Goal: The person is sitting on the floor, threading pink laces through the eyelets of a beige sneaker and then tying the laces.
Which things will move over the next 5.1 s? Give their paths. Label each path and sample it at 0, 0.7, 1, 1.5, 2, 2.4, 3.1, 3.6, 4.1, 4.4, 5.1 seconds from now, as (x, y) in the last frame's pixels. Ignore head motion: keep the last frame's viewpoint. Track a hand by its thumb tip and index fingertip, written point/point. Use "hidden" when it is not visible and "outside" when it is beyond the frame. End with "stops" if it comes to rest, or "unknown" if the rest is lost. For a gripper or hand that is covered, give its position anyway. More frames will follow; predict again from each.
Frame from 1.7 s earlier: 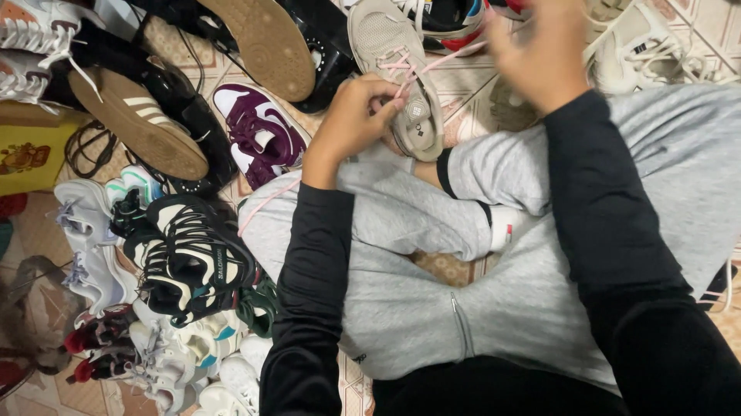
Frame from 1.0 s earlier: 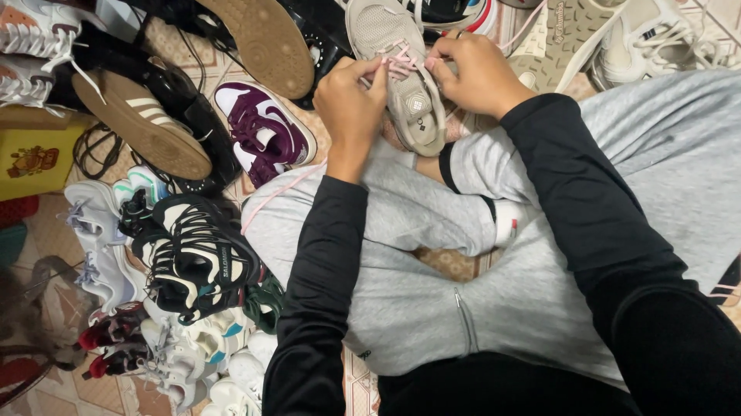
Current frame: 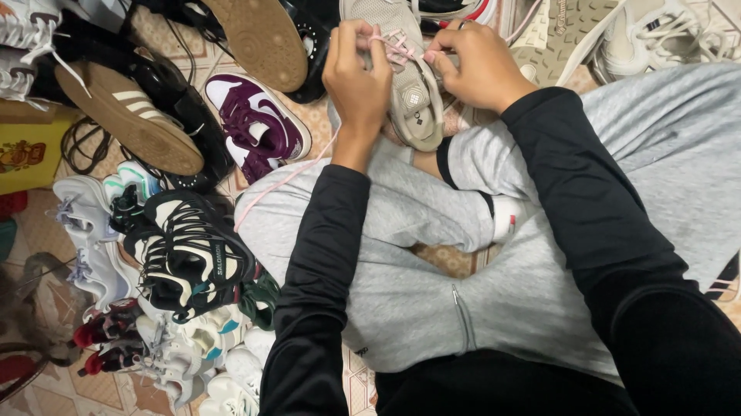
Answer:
pink shoelace: (399, 47) (398, 55) (390, 53) (394, 52) (401, 54) (405, 55) (416, 53) (424, 49) (409, 53) (415, 56) (423, 47)
left hand: (373, 38)/(372, 35) (379, 57)/(380, 51) (384, 63)/(386, 47) (387, 71)/(392, 39) (393, 69)/(391, 33) (392, 67)/(392, 38) (403, 75)/(411, 44) (408, 83)/(417, 39) (405, 74)/(409, 30) (402, 71)/(407, 38) (401, 69)/(407, 32)
right hand: (436, 58)/(436, 55) (433, 56)/(433, 50) (398, 68)/(395, 59) (411, 54)/(411, 45) (433, 51)/(436, 52) (438, 34)/(437, 38) outside outside (424, 47)/(425, 39) (438, 44)/(439, 39) (461, 17)/(462, 22)

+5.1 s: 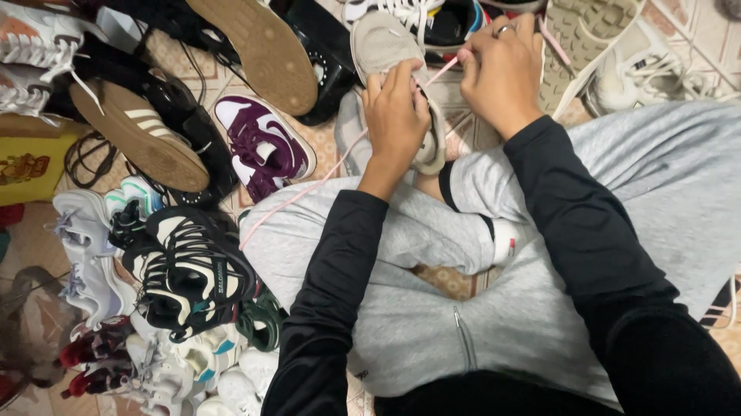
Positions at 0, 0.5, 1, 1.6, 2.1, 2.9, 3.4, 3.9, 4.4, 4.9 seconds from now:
beige mesh sneaker: (397, 88) (408, 91) (404, 103) (414, 105) (414, 91) (405, 88) (419, 141) stops
pink shoelace: (433, 79) (435, 79) (424, 91) (483, 99) (491, 52) (493, 44) (553, 104) (659, 238) (732, 331) (558, 328)
left hand: (412, 98)/(420, 65) (424, 112)/(400, 58) (413, 124)/(379, 72) (429, 90)/(444, 64) (432, 77)/(437, 79) (439, 75)/(442, 75) (494, 116)/(497, 108) (591, 233)/(601, 216) (680, 344)/(718, 333) outside
right hand: (468, 54)/(469, 58) (474, 48)/(476, 58) (490, 84)/(500, 104) (587, 104)/(578, 115) (645, 11)/(628, 19) outside outside outside (715, 132)/(612, 103) (615, 290)/(596, 265)

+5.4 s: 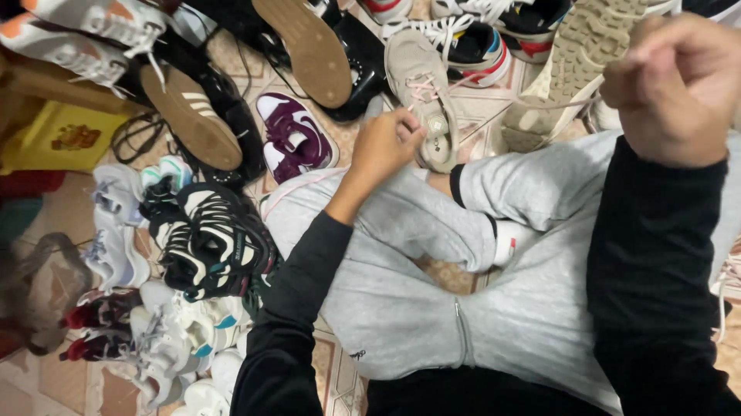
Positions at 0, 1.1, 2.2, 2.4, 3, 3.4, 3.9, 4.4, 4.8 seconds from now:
beige mesh sneaker: (423, 98) (414, 79) (411, 98) (414, 101) (412, 103) (413, 105) (416, 101) (415, 97) (416, 89)
pink shoelace: (452, 92) (421, 82) (421, 93) (425, 99) (416, 96) (412, 100) (416, 94) (403, 97) (399, 96)
left hand: (422, 135)/(415, 133) (408, 118)/(406, 112) (404, 128)/(402, 102) (407, 130)/(407, 104) (402, 114)/(401, 113) (388, 118)/(388, 119) (403, 112)/(402, 117) (369, 106)/(371, 112) (345, 115)/(349, 122)
right hand: (643, 60)/(626, 69) (425, 103)/(428, 101) (424, 108)/(423, 104) (427, 111)/(426, 108) (422, 112)/(421, 109) (424, 115)/(426, 114) (423, 112)/(425, 114) (424, 109)/(425, 112) (420, 109)/(423, 107)

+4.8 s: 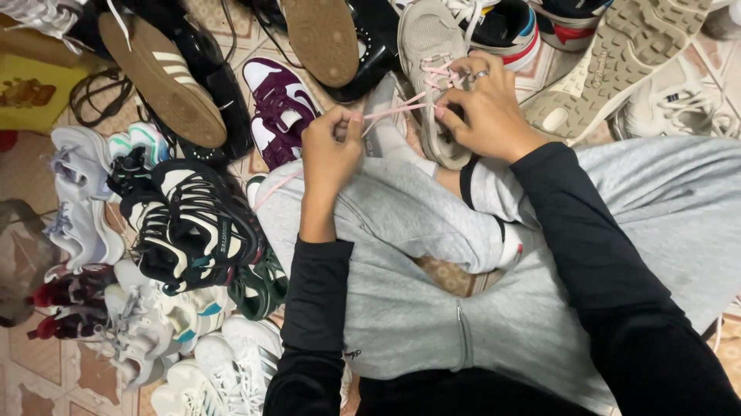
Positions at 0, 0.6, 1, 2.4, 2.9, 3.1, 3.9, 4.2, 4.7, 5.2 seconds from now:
pink shoelace: (419, 97) (416, 96) (427, 90) (422, 97) (423, 98) (423, 98) (421, 100) (428, 99) (439, 90) (444, 86)
left hand: (355, 119)/(359, 126) (360, 116)/(362, 125) (360, 115)/(364, 126) (315, 126)/(324, 134) (258, 129)/(271, 132) (243, 130)/(259, 131) (196, 158)/(214, 157) (177, 182)/(198, 176) (417, 112)/(412, 108) (427, 104)/(423, 99)
right hand: (442, 112)/(445, 108) (446, 107)/(449, 101) (491, 81)/(481, 63) (514, 66)/(518, 62) (500, 70)/(505, 65) (494, 72)/(500, 66) (455, 115)/(460, 104) (467, 103)/(473, 80) (460, 92)/(472, 69) (457, 98)/(474, 70)

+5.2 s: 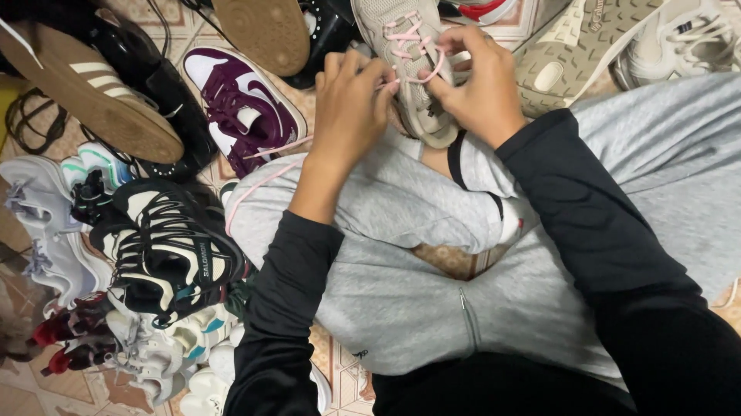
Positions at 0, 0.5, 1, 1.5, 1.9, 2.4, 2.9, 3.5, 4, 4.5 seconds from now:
beige mesh sneaker: (410, 55) (409, 55) (408, 50) (407, 47) (422, 26) stops
pink shoelace: (410, 62) (398, 66) (399, 65) (401, 67) (405, 48) (409, 38) (411, 36) (395, 50) (377, 51) (379, 80)
left hand: (393, 87)/(388, 82) (360, 95)/(360, 105) (357, 113)/(359, 121) (370, 112)/(371, 108) (390, 76)/(384, 73) (394, 68)/(387, 79) (395, 69)/(390, 80) (395, 84)/(381, 70) (339, 47)/(375, 20) (325, 64)/(348, 121)
right hand: (427, 75)/(442, 39) (434, 65)/(438, 44) (436, 62)/(436, 41) (431, 71)/(438, 49) (471, 37)/(487, 60) (586, 187)/(585, 153) (671, 167)/(596, 189) (429, 98)/(403, 112) (363, 185)/(355, 99) (346, 194)/(347, 112)

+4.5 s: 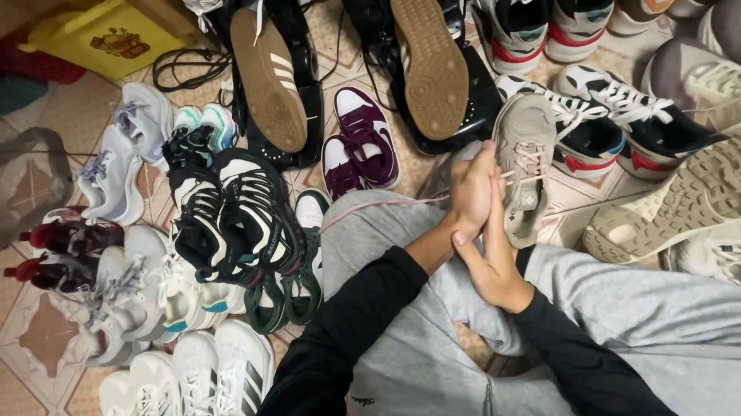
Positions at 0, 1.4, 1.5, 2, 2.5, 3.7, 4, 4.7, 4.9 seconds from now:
pink shoelace: (522, 169) (536, 159) (542, 160) (580, 194) (699, 272) (570, 177) (547, 171) stops
left hand: (487, 142)/(481, 184) (518, 172)/(509, 174) (519, 173)/(517, 175) (529, 186)/(512, 202) (594, 315)/(539, 316) (573, 189)/(559, 138) (551, 203)/(550, 199) (542, 192)/(534, 192) (546, 190)/(536, 191)
right hand: (454, 233)/(494, 176) (507, 256)/(502, 276) (500, 254)/(506, 279) (508, 250)/(529, 293) (509, 243)/(519, 276) (564, 199)/(575, 187) (558, 202)/(564, 190) (548, 201)/(552, 192) (550, 200)/(553, 190)

